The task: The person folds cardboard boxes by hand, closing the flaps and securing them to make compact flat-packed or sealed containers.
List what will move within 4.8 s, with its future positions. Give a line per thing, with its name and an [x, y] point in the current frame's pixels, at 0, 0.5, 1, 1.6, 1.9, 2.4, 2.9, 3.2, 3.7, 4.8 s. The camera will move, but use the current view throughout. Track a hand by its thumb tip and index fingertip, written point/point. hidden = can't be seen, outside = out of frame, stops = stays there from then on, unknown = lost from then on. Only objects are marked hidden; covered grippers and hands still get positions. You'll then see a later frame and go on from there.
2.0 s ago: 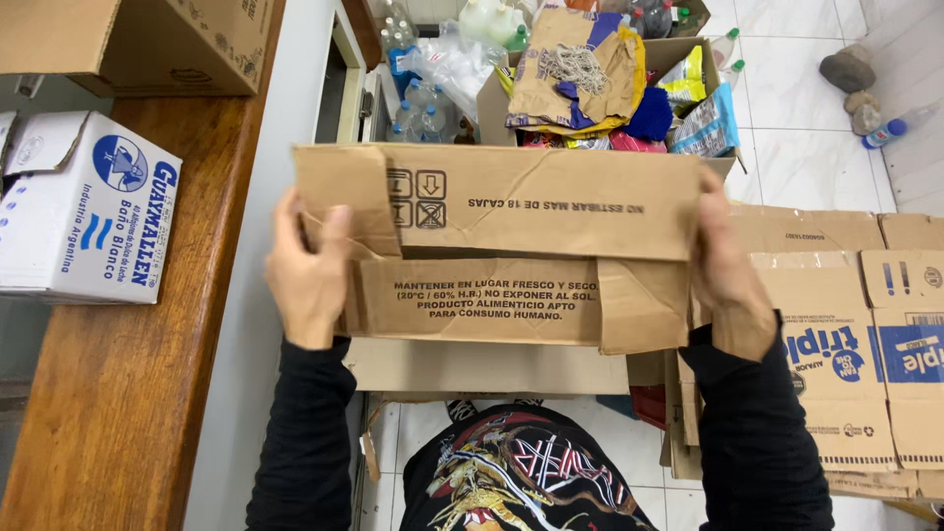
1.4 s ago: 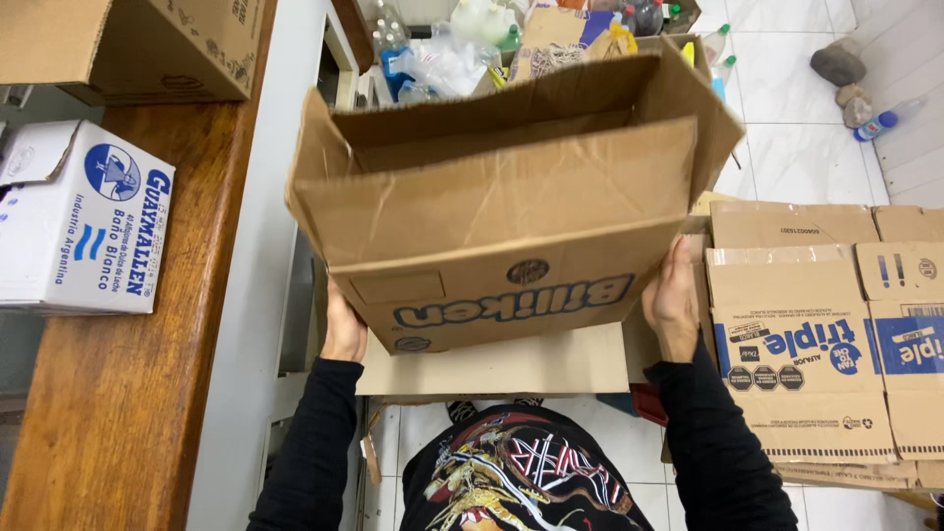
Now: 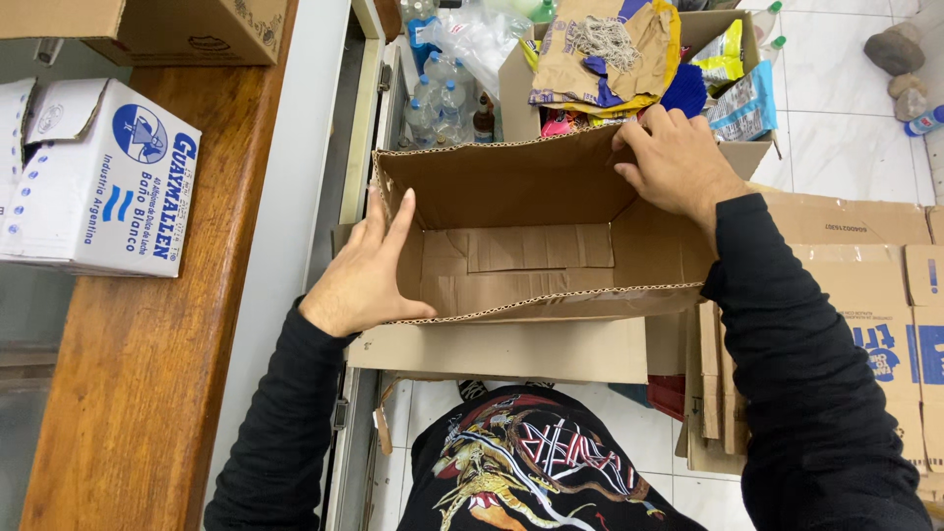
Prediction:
brown Billiken cardboard box: [538, 229] [537, 231] [544, 238] [527, 235] [520, 247] [527, 250] [528, 253] [528, 255] [526, 259] [403, 267]
left hand: [433, 318]/[410, 188] [459, 315]/[448, 257] [464, 227]/[430, 188] [455, 230]/[392, 159] [424, 197]/[397, 179] [399, 209]/[394, 177] [401, 212]/[408, 189] [405, 212]/[411, 193] [445, 224]/[426, 192] [88, 502]/[32, 461]
right hand: [619, 171]/[631, 143] [617, 169]/[629, 147] [713, 172]/[723, 120] [598, 199]/[629, 108] [589, 190]/[609, 190] [489, 257]/[478, 235] [444, 248]/[452, 225] [429, 240]/[422, 221] [488, 228]/[479, 203] [487, 191]/[474, 91]

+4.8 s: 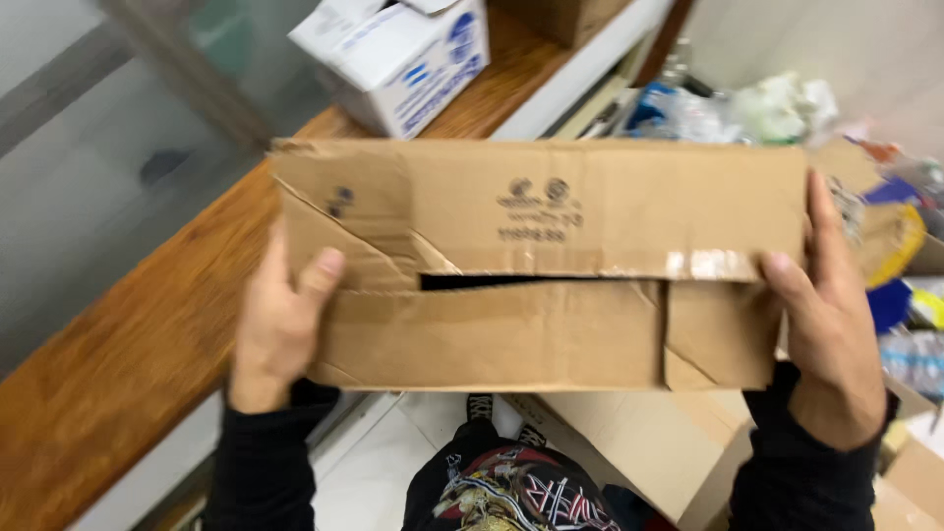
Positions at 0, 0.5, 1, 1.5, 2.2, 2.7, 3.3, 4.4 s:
brown Billiken cardboard box: [538, 265] [266, 211] [250, 222] [265, 154] [280, 178] stops
left hand: [333, 254]/[306, 203] outside [80, 331]/outside [105, 227]/[14, 216] [290, 202]/[202, 146] [629, 280]/[622, 212] outside [806, 455]/[801, 432]
right hand: [770, 254]/[814, 174] [319, 93]/[318, 20] [284, 58]/[293, 31] outside [345, 55]/outside [687, 236]/[720, 190] outside outside

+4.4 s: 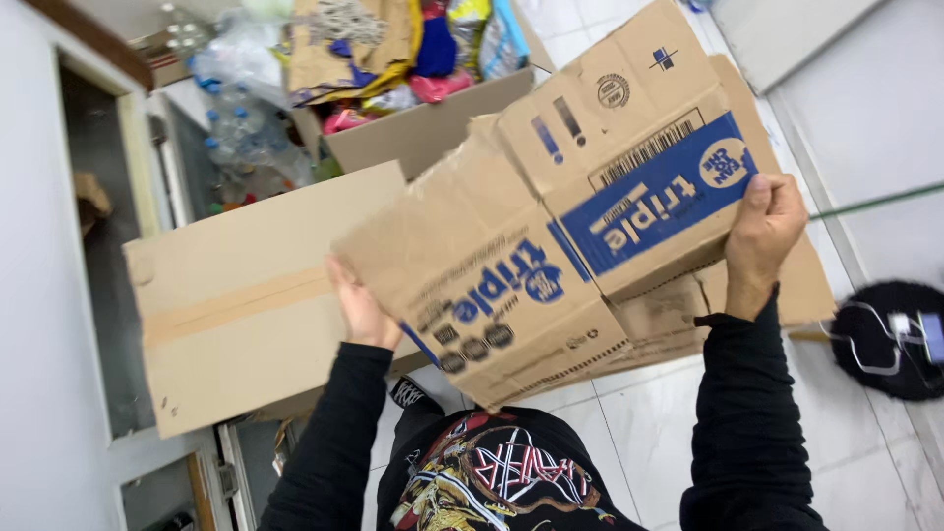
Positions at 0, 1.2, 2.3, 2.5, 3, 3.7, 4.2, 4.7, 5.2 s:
small cardboard box with blue 'triple' print: [558, 229] [294, 258] [246, 270] [260, 272] [273, 243] [265, 238] [259, 245] [267, 252] [280, 256]
left hand: [326, 263]/[357, 235] [158, 351]/[174, 338] [82, 280]/[54, 254] [93, 294]/[44, 242] [163, 353]/[101, 277] [187, 314]/[157, 275] [195, 290]/[163, 256] [226, 258]/[126, 204] [213, 253]/[150, 224]
right hand: [764, 175]/[748, 190] [270, 151]/[339, 160] [316, 257]/[285, 178] [322, 249]/[288, 188] [288, 191]/[264, 156] [255, 172]/[229, 159] [254, 150]/[215, 105] [205, 166]/[251, 106] [250, 190]/[228, 187]

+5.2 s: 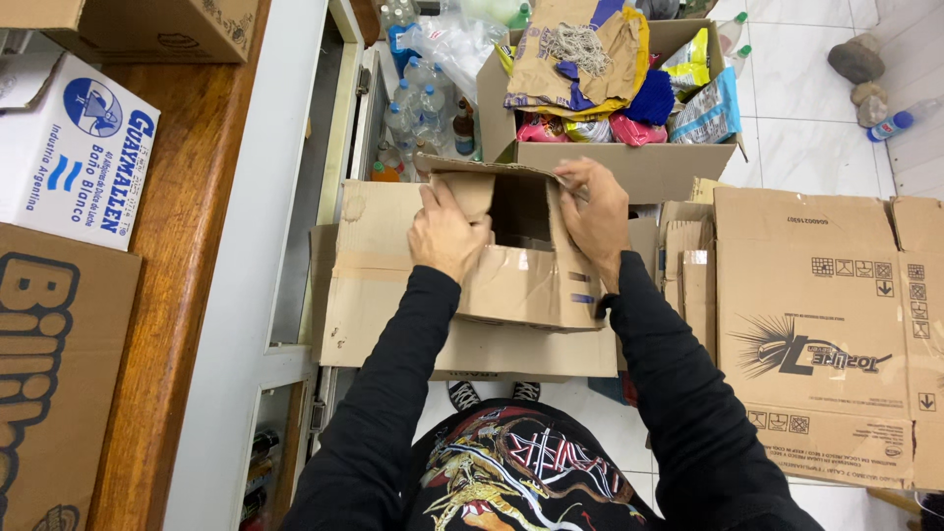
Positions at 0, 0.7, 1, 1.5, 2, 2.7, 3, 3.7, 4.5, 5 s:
small cardboard box with blue 'triple' print: [519, 243] [512, 246] [515, 248] [504, 244] [506, 283] [508, 282] [509, 285] [512, 261] [507, 273] [490, 275]
left hand: [481, 223]/[438, 177] [416, 210]/[421, 213] [509, 243]/[476, 205] [459, 235]/[420, 212] [442, 262]/[430, 237] [489, 385]/[483, 308] [493, 401]/[489, 320] [484, 274]/[453, 237] [494, 268]/[463, 239] [462, 284]/[421, 249]
right hand: [564, 185]/[561, 178] [570, 208]/[560, 210] [562, 250]/[539, 233] [545, 217]/[582, 191] [562, 257]/[574, 217] [554, 287]/[564, 232] [574, 288]/[582, 237] [546, 239]/[586, 176] [519, 271]/[520, 241] [524, 249]/[542, 200]

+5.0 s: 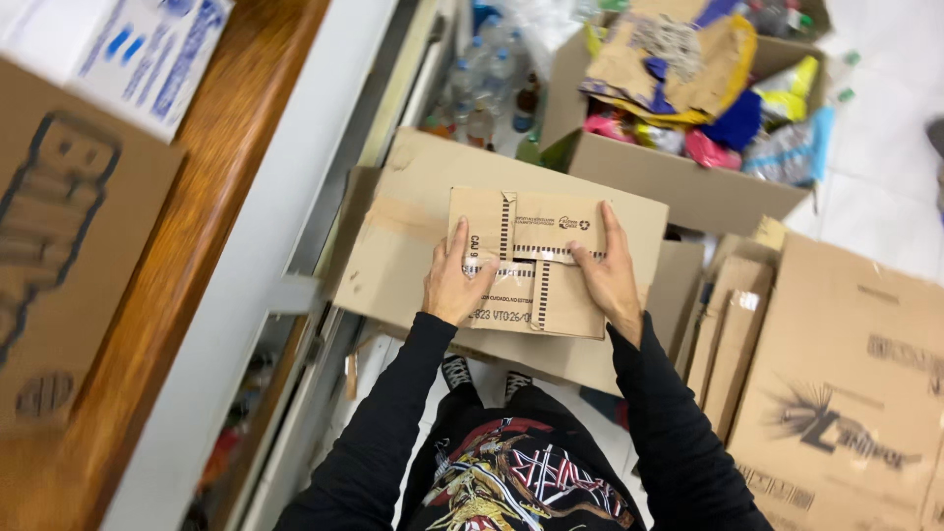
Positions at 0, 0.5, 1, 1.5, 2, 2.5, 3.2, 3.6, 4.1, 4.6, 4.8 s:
small cardboard box with blue 'triple' print: [528, 263] [390, 381] outside outside outside outside outside outside outside hidden hidden
left hand: [497, 264]/[464, 217] [362, 436]/[288, 433] outside outside outside outside outside outside outside/[409, 488] [764, 500]/[727, 426] [759, 433]/[712, 368]
right hand: [571, 245]/[604, 199] [397, 349]/[378, 286] outside outside outside outside outside outside [437, 500]/[427, 460] [849, 443]/[887, 423] [942, 471]/outside

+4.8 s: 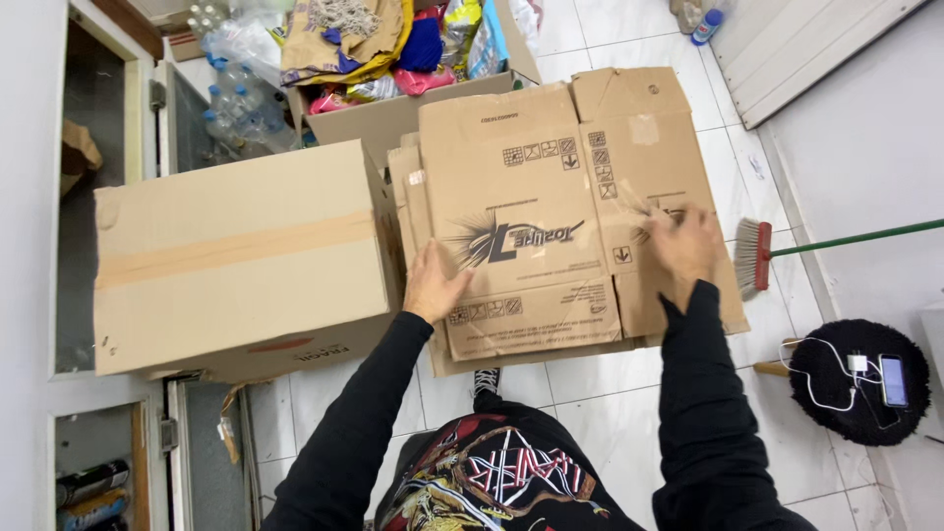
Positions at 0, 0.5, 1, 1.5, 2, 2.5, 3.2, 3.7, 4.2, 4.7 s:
brown Topline 7 cardboard box: [568, 218] [565, 218] [486, 175] [188, 189] [206, 217] [169, 205] [164, 180] [167, 182] [185, 181] [195, 192]
left hand: [476, 267]/[434, 238] [454, 226]/[435, 246] [333, 261]/[350, 231] [34, 302]/[77, 264] outside outside outside outside outside outside/[6, 219]
right hand: [651, 219]/[684, 204] [704, 198]/[715, 215] [660, 139]/[662, 151] [280, 129]/[284, 119] [235, 188]/[235, 160] [87, 74]/[99, 77] [121, 71]/[81, 27] [120, 64]/[79, 23] [150, 66]/[101, 36] [189, 47]/[150, 54]

